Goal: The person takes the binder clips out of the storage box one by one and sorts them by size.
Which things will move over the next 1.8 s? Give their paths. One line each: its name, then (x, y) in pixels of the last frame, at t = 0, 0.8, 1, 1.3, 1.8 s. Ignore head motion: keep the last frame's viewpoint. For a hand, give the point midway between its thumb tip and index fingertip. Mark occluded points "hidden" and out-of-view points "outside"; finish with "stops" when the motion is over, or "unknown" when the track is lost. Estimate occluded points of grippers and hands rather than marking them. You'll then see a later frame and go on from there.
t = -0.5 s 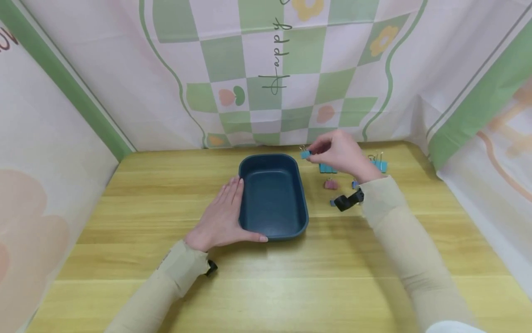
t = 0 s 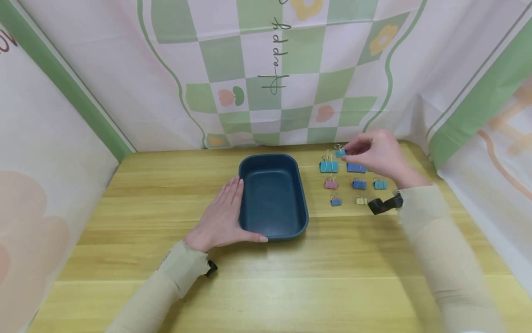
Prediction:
small teal binder clip: (340, 153) (376, 185) (379, 193) (384, 197) hidden
right hand: (354, 156) (390, 187) (394, 195) (398, 200) unknown

